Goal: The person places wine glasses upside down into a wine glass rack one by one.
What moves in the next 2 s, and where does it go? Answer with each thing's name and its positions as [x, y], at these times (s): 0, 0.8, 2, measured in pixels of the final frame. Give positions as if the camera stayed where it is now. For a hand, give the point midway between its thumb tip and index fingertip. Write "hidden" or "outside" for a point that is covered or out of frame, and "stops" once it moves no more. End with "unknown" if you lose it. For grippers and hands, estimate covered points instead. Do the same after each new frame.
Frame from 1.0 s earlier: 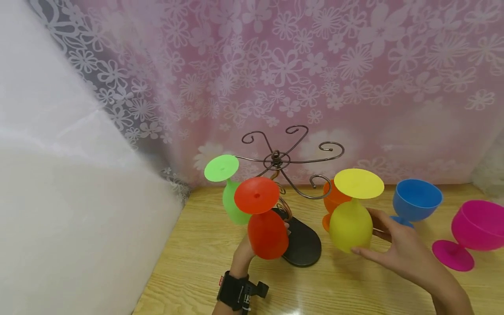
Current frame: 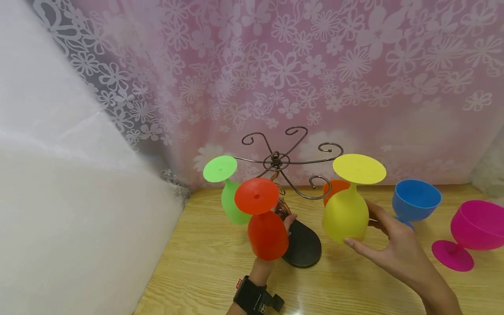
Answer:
yellow plastic wine glass: [349, 203] [335, 205] [315, 223]
right hand: [354, 220] [343, 220] [323, 233]

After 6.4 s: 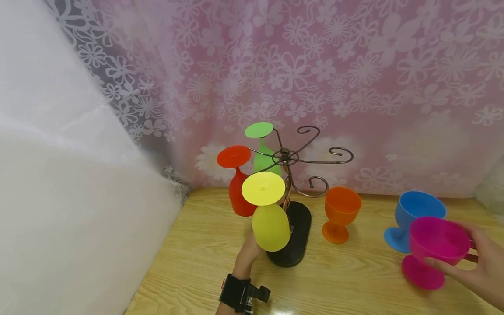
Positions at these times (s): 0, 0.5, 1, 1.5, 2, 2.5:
magenta plastic wine glass: [435, 249] [392, 242] [354, 236] [339, 237] [337, 234] [336, 239]
right hand: [440, 235] [402, 238] [363, 239] [350, 240] [348, 239] [347, 238]

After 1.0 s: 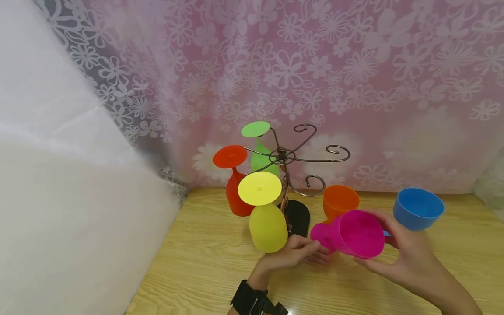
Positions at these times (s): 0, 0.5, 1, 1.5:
magenta plastic wine glass: [352, 234] [337, 236] [335, 232] [335, 237]
left hand: [329, 248] [327, 229] [325, 224] [327, 231]
right hand: [361, 237] [349, 238] [346, 238] [345, 236]

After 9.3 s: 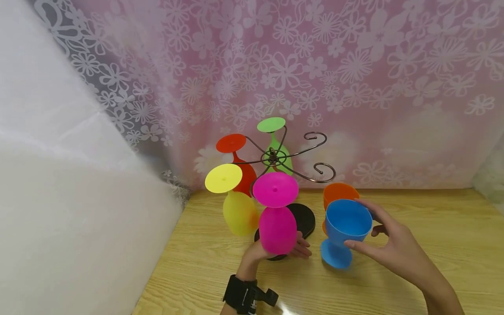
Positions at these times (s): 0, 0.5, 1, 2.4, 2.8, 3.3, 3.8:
blue plastic wine glass: [345, 230] [327, 225] [321, 224] [328, 232] [331, 234] [332, 235] [335, 239]
left hand: [306, 241] [314, 234] [313, 219] [321, 224] [321, 224] [322, 225] [326, 229]
right hand: [355, 220] [338, 226] [334, 229] [338, 233] [338, 239] [338, 241] [337, 243]

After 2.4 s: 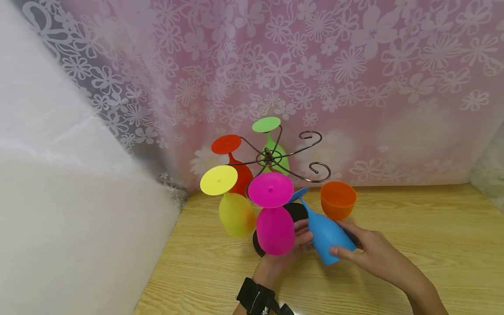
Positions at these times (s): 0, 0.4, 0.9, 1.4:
blue plastic wine glass: [324, 232] [328, 234] [329, 235] [332, 239]

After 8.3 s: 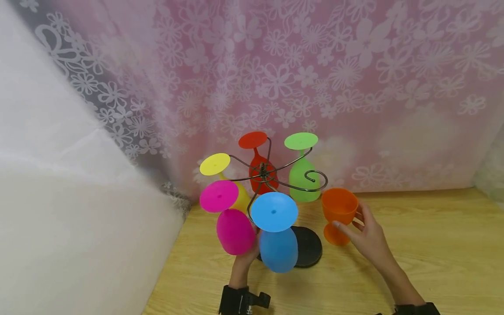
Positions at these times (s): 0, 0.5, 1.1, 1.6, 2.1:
orange plastic wine glass: [339, 214] [348, 222] [330, 233] [326, 238] [329, 246]
right hand: [346, 210] [351, 215] [337, 233] [335, 239] [342, 235]

